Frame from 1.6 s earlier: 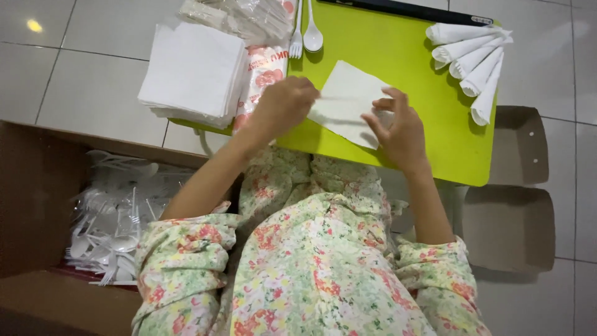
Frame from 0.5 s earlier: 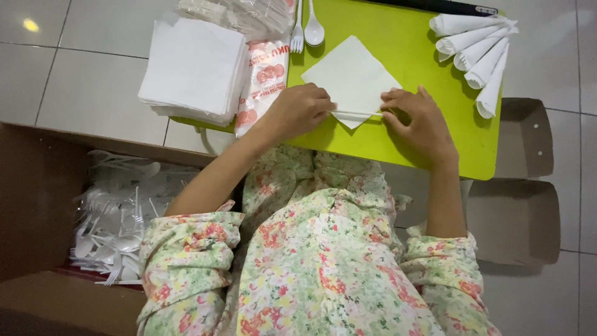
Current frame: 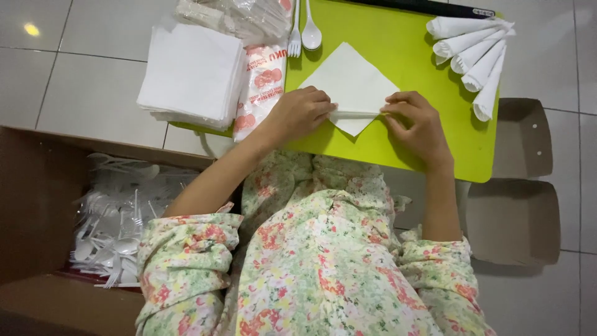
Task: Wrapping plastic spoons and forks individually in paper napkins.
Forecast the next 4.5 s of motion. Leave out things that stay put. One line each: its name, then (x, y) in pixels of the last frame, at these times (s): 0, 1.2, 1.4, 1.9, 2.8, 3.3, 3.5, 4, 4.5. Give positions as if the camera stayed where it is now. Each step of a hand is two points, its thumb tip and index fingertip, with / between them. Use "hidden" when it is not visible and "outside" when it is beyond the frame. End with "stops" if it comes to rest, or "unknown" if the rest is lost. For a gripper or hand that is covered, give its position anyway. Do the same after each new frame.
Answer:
left hand: (329, 113)/(333, 108) (328, 117)/(329, 113) (329, 116)/(331, 114) (324, 116)/(339, 104) (312, 119)/(326, 102) (311, 105)/(312, 90) (309, 114)/(314, 87) (304, 98)/(305, 84) (298, 92)/(299, 90)
right hand: (384, 115)/(383, 111) (369, 124)/(379, 110) (345, 142)/(361, 110) (355, 108)/(356, 100) (352, 111)/(351, 112) (358, 107)/(356, 105) (363, 103)/(357, 102) (372, 102)/(370, 103) (373, 98)/(375, 99)

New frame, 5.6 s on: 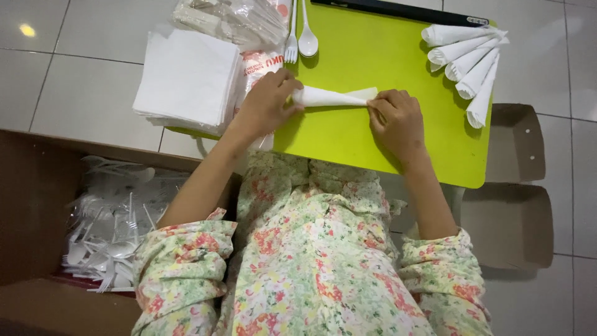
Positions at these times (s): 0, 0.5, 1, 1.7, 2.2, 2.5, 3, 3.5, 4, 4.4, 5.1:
white paper napkin: (332, 97) (329, 95) (332, 87) (345, 101) (347, 105) (343, 100) (344, 111) (386, 155) (465, 163) (488, 147) (490, 120)
left hand: (299, 99)/(300, 88) (293, 92)/(293, 78) (296, 88)/(297, 80) (311, 96)/(313, 93) (315, 105)/(310, 97) (313, 107)/(316, 96) (314, 119)/(320, 108) (347, 159)/(361, 155) (435, 189)/(444, 189) (471, 179)/(476, 179) (473, 153)/(485, 147)
right hand: (367, 103)/(370, 105) (364, 102)/(365, 99) (366, 95)/(366, 97) (383, 107)/(381, 98) (388, 103)/(386, 101) (385, 98)/(386, 104) (381, 120)/(383, 121) (419, 150)/(424, 147) (480, 140)/(482, 134) (491, 118)/(497, 114) (493, 100)/(496, 89)

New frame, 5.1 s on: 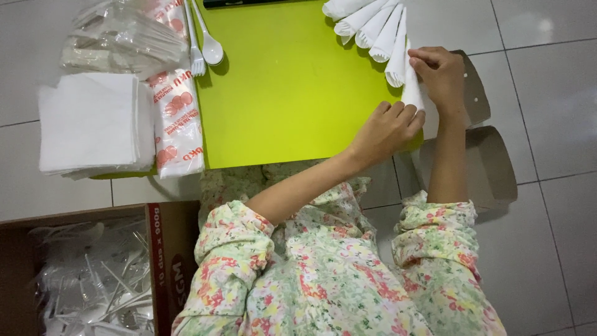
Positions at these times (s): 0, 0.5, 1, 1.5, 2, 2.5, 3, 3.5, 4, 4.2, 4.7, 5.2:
white paper napkin: (411, 82) (398, 94) stops
white paper napkin: hidden hidden hidden (72, 118) (59, 133) (164, 94) (269, 99) (258, 103) stops
white plastic spoon: hidden hidden hidden hidden hidden hidden (181, 49) (181, 49) (186, 40) (187, 42) (189, 43) (167, 41)
white plastic fork: hidden hidden hidden hidden hidden hidden (166, 56) (166, 56) (162, 46) (160, 47) (147, 49) (133, 55)
left hand: (405, 118)/(414, 110) (394, 127)/(411, 111) (163, 113)/(150, 87) (112, 147)/(116, 142) (89, 148)/(86, 142) (130, 148)/(114, 130) (251, 150)/(251, 130) (193, 88)/(197, 81) (184, 72)/(187, 76) (183, 71)/(186, 75) (167, 65)/(172, 61) (166, 61)/(166, 57)
right hand: (412, 61)/(412, 50) (427, 53)/(430, 41) (288, 62)/(281, 46) (155, 140)/(133, 131) (142, 126)/(108, 118) (204, 96)/(203, 108) (280, 137)/(286, 124) (244, 80)/(237, 76) (215, 54)/(217, 56) (218, 52)/(218, 56) (223, 55)/(220, 61) (202, 39)/(200, 43)

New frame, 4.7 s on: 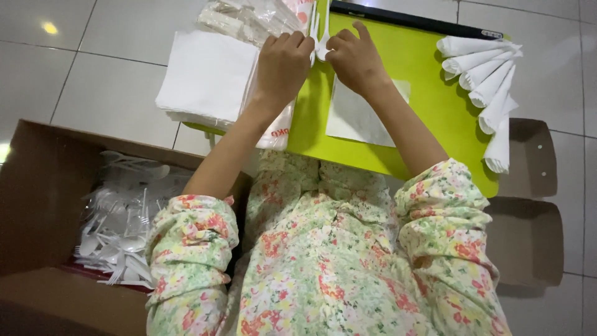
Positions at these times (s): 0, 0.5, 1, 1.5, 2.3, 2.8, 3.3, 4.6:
white plastic spoon: (326, 37) (327, 32) (340, 81) (344, 69) (406, 65) (361, 103) (364, 110) (370, 131)
white plastic fork: (314, 34) (316, 37) (335, 75) (341, 69) (404, 54) (359, 102) (363, 106) (368, 132)
left hand: (297, 50)/(304, 48) (306, 47)/(311, 44) (337, 70)/(333, 38) (317, 56)/(316, 22) (362, 152)/(361, 132) (357, 133)/(359, 127) (349, 120)/(362, 112) (346, 127)/(355, 125)
right hand: (340, 56)/(333, 60) (340, 38)/(338, 40) (343, 47)/(348, 42) (365, 104)/(351, 89) (423, 100)/(416, 79) (393, 124)/(386, 107) (377, 132)/(372, 120) (414, 130)/(406, 123)

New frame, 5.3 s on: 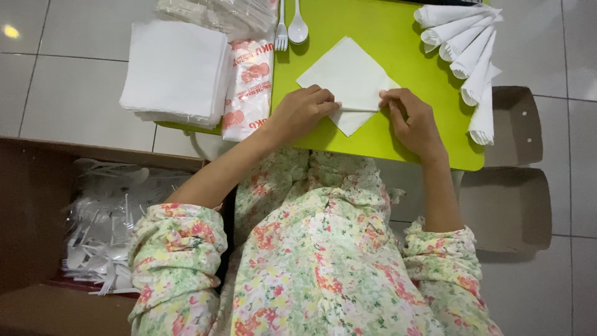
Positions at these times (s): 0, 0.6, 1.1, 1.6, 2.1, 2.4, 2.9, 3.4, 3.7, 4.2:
left hand: (327, 110)/(335, 107) (325, 111)/(338, 108) (322, 105)/(333, 104) (324, 108)/(335, 107) (324, 108)/(338, 108) (313, 123)/(334, 107) (305, 103)/(309, 95) (304, 99)/(308, 88) (303, 97)/(311, 81) (302, 104)/(306, 90)
right hand: (388, 104)/(381, 100) (348, 126)/(363, 90) (355, 110)/(354, 107) (369, 90)/(374, 84) (352, 118)/(355, 110) (354, 118)/(352, 112) (361, 111)/(360, 110) (371, 111)/(364, 102) (375, 104)/(372, 105) (376, 105)/(374, 104)

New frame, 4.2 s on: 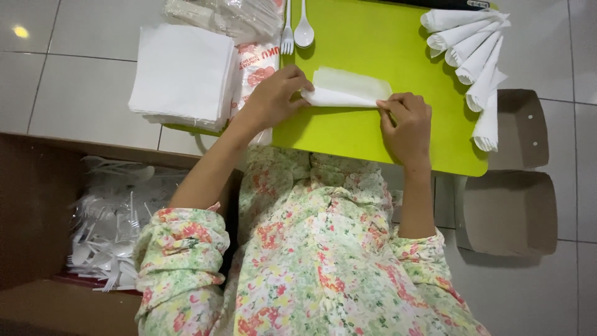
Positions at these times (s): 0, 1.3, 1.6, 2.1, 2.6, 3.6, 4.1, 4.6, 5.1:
white paper napkin: (347, 91) (340, 95) (340, 93) (339, 94) (339, 90) (341, 95) (355, 47) (357, 16) (373, 11)
left hand: (306, 103)/(311, 89) (307, 87)/(307, 72) (303, 96)/(307, 81) (303, 87)/(302, 80) (302, 86)/(303, 78) (307, 102)/(311, 86) (304, 84)/(311, 69) (305, 67)/(312, 59) (324, 16)/(328, 14)
right hand: (381, 105)/(378, 104) (381, 107)/(381, 102) (382, 107)/(382, 102) (381, 110)/(378, 95) (381, 104)/(379, 98) (384, 96)/(387, 96) (402, 48)/(400, 50) (393, 10)/(397, 9) outside

